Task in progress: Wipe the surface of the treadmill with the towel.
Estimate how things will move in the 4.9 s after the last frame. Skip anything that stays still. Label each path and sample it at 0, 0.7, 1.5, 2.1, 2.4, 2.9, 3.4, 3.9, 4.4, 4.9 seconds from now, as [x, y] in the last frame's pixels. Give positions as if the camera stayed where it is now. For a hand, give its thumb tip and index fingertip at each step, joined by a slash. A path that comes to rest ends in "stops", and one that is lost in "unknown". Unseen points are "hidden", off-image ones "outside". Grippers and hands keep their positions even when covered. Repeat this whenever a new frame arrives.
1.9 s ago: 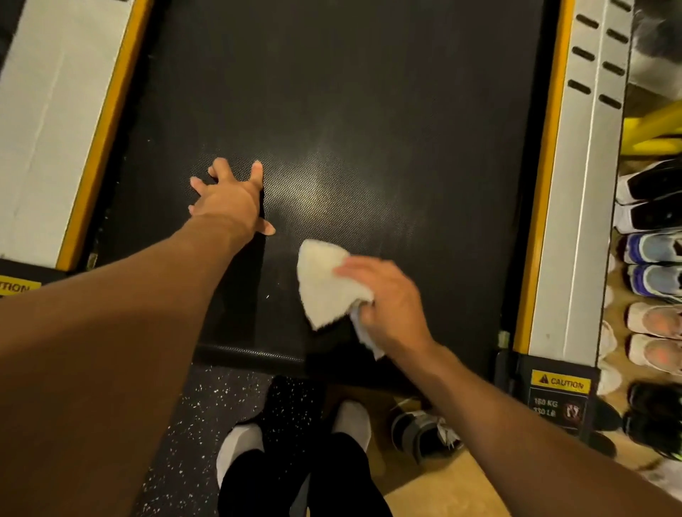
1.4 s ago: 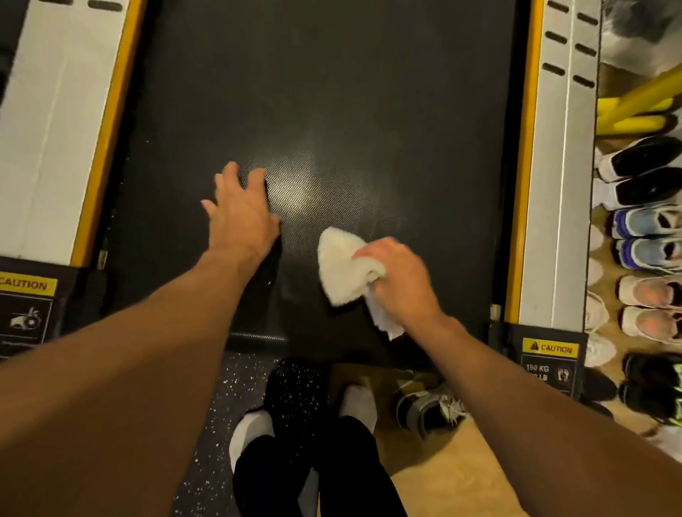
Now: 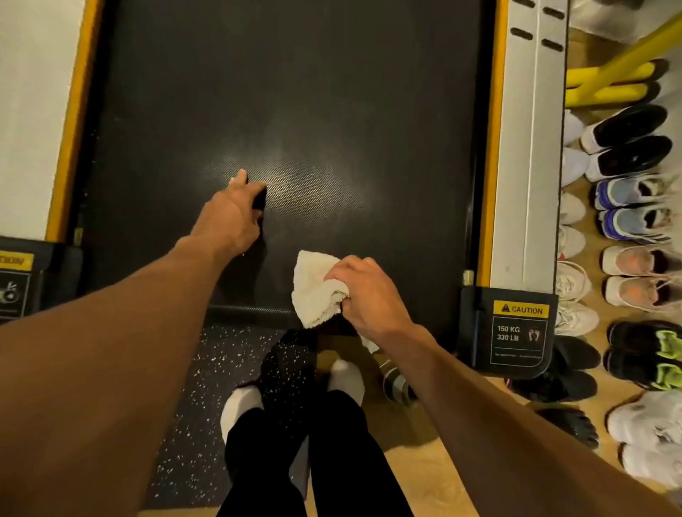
white towel: [319, 289] [270, 210] [190, 319] [153, 234] [119, 315] [101, 350] [95, 331] [92, 334] [156, 237] [121, 221]
left hand: [253, 216]/[260, 179] [178, 239]/[210, 191] [148, 256]/[162, 210] [62, 254]/[57, 193] [48, 254]/[47, 192] [52, 257]/[50, 188] [50, 257]/[52, 187] [52, 259]/[52, 188] [54, 254]/[53, 188] [56, 253]/[55, 190]
right hand: [347, 294]/[326, 275] [296, 226]/[287, 203] [216, 315]/[191, 300] [186, 247]/[167, 226] [153, 314]/[122, 299] [127, 337]/[91, 326] [129, 321]/[89, 311] [102, 324]/[78, 305] [150, 285]/[141, 236] [125, 260]/[101, 226]

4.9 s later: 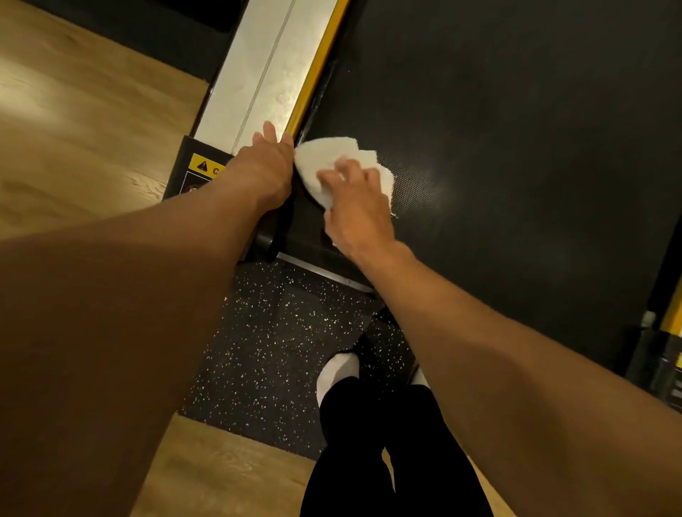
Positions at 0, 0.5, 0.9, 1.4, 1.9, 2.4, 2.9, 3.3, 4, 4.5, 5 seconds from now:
white towel: [341, 171] [363, 165] [425, 203] [515, 288] [563, 321] [606, 316] [613, 332] [459, 361] [331, 245] [276, 326] [341, 275]
left hand: [269, 186]/[283, 127] [268, 184]/[281, 127] [359, 221]/[378, 181] [442, 285]/[467, 245] [436, 291]/[460, 244] [433, 291]/[456, 244] [431, 289]/[460, 244] [433, 281]/[462, 245] [288, 205]/[294, 194] [255, 212]/[272, 205] [295, 188]/[326, 247]
right hand: [332, 208]/[320, 170] [360, 205]/[338, 170] [434, 233]/[414, 205] [524, 319]/[513, 276] [589, 343]/[581, 311] [633, 341]/[637, 313] [625, 351]/[651, 335] [477, 377]/[488, 349] [318, 271]/[325, 242] [282, 324]/[273, 301] [379, 255]/[352, 255]

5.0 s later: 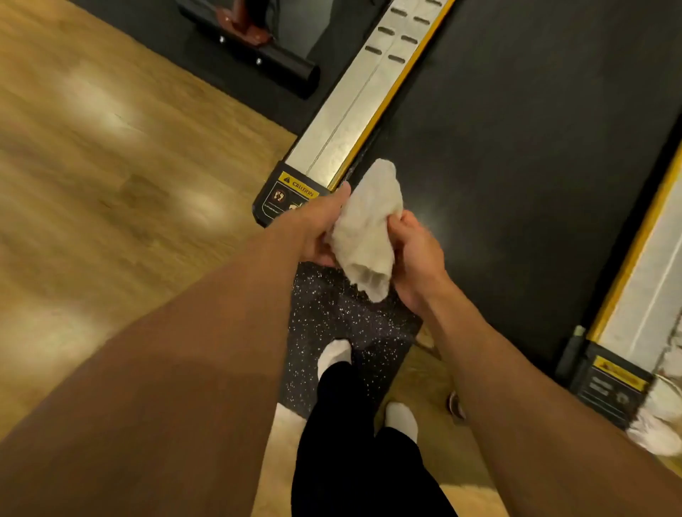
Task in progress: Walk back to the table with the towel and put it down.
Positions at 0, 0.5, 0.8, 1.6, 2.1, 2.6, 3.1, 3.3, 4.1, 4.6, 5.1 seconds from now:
white towel: [368, 229] hidden hidden hidden hidden hidden hidden hidden hidden outside outside

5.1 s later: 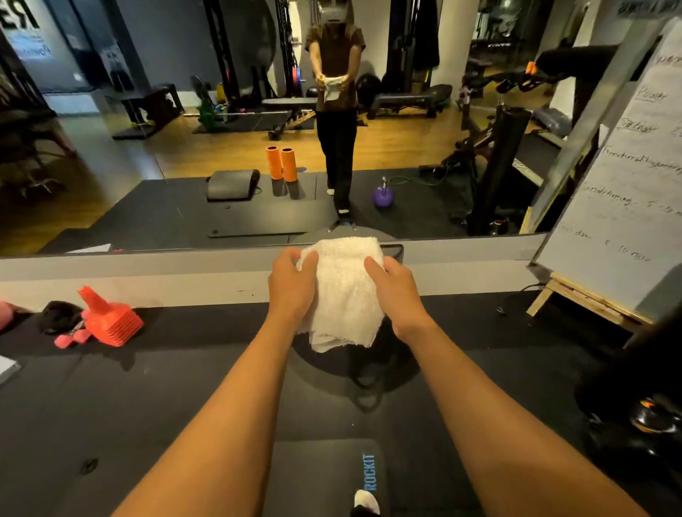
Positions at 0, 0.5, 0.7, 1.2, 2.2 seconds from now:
white towel: [343, 292] [336, 234] [336, 231] [342, 228] [346, 250]
left hand: [310, 250]/[310, 254] [321, 222]/[319, 222] [325, 224]/[322, 222] [332, 231]/[332, 227] [337, 250]/[335, 251]
right hand: [369, 260]/[362, 272] [347, 217]/[348, 226] [349, 220]/[348, 223] [352, 225]/[351, 224] [352, 248]/[356, 250]

